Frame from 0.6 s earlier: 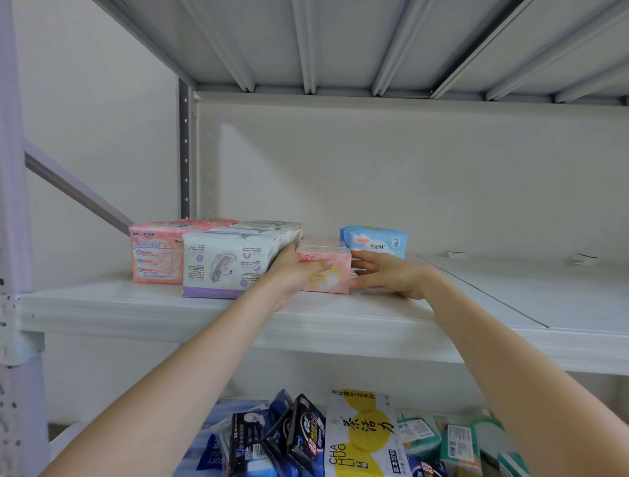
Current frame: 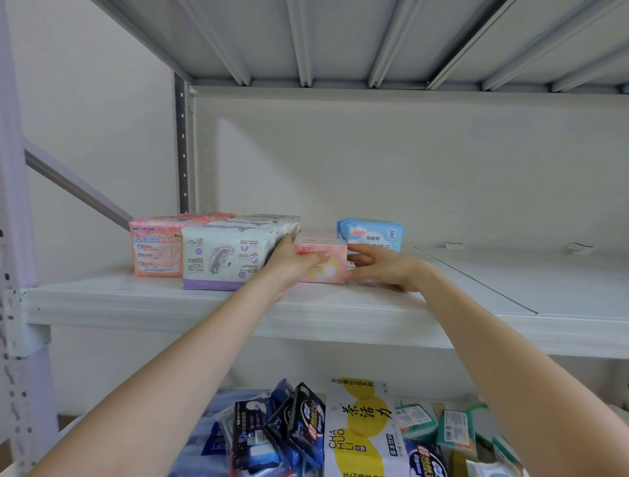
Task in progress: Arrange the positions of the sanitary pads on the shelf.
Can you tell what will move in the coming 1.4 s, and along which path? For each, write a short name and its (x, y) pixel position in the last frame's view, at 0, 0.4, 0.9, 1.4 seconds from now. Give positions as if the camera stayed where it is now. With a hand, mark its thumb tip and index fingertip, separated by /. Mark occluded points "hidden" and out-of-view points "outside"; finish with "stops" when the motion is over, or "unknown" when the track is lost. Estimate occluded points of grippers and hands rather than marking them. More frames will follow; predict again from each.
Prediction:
left hand: (331, 253)/(310, 239) (332, 259)/(302, 235) (369, 228)/(337, 196) (364, 231)/(340, 220)
right hand: (343, 278)/(340, 249) (377, 281)/(382, 248) (419, 242)/(430, 211) (394, 247)/(396, 224)

